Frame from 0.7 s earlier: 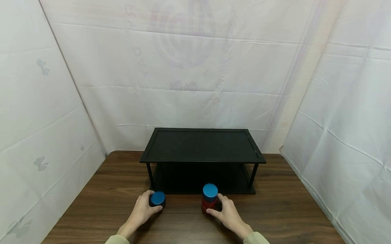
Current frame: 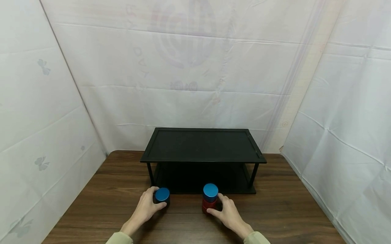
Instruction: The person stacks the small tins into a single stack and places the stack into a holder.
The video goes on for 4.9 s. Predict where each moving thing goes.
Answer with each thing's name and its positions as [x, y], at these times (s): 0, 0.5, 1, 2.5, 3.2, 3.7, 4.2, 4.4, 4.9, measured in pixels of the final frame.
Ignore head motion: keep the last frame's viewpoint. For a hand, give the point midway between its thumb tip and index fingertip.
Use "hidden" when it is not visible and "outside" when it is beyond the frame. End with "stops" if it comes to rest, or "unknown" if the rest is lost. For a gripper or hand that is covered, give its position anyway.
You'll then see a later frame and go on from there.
small blue tin: [162, 197] [165, 194] [167, 192] [168, 190] [172, 188] [174, 188] [175, 186] [176, 186] [178, 185]
left hand: [157, 198] [159, 195] [161, 193] [164, 192] [167, 190] [170, 188] [171, 187] stops

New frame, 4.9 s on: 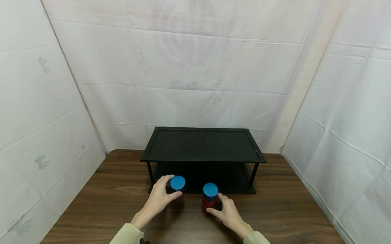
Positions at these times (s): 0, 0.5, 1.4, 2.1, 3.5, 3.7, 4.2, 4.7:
small blue tin: [178, 184] [180, 183] [185, 182] [190, 180] [199, 180] [200, 180] [203, 181] [207, 181]
left hand: [173, 185] [176, 184] [181, 183] [186, 182] [195, 182] [196, 182] [199, 182] [203, 182]

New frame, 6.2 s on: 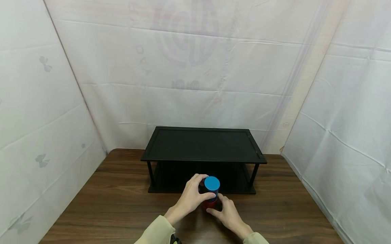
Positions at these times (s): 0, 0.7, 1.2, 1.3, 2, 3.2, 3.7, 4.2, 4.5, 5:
left hand: [208, 187] [208, 187] [206, 188] [203, 191] [199, 204] [204, 205] [204, 205] [203, 205] stops

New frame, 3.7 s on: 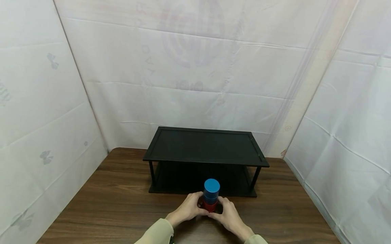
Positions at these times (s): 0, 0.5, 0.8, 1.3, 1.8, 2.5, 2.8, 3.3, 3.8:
small blue tin: [212, 188] [211, 187] [211, 186] [210, 185] [210, 182] [210, 179] [210, 176] [210, 173] [210, 170]
small blue tin: [211, 198] [210, 197] [209, 196] [209, 196] [209, 193] [209, 190] [209, 188] [208, 185] [208, 182]
small red tin: [210, 207] [209, 206] [208, 205] [208, 204] [207, 202] [207, 199] [207, 197] [206, 194] [207, 191]
left hand: [205, 207] [204, 206] [203, 205] [202, 204] [202, 201] [201, 199] [201, 196] [201, 194] [201, 190]
right hand: [205, 207] [203, 206] [203, 205] [202, 204] [202, 202] [201, 200] [201, 198] [200, 195] [201, 192]

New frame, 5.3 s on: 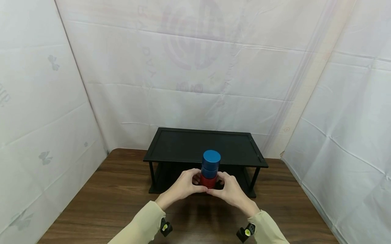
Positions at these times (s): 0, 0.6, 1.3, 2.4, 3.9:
small blue tin: [211, 160] [212, 155] [212, 148] [212, 141] [213, 134]
small blue tin: [210, 173] [210, 168] [210, 162] [211, 156] [211, 147]
small red tin: [208, 182] [208, 178] [209, 171] [210, 166] [210, 157]
left hand: [202, 182] [203, 178] [203, 172] [203, 167] [203, 159]
right hand: [202, 183] [203, 179] [204, 173] [205, 168] [205, 160]

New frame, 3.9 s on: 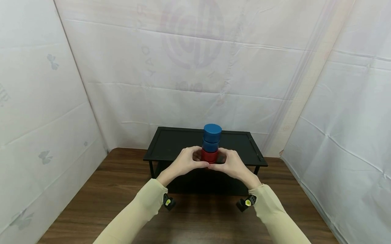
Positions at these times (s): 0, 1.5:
small blue tin: [211, 146] [210, 138]
small red tin: [210, 157] [208, 148]
left hand: [203, 158] [202, 150]
right hand: [205, 159] [204, 151]

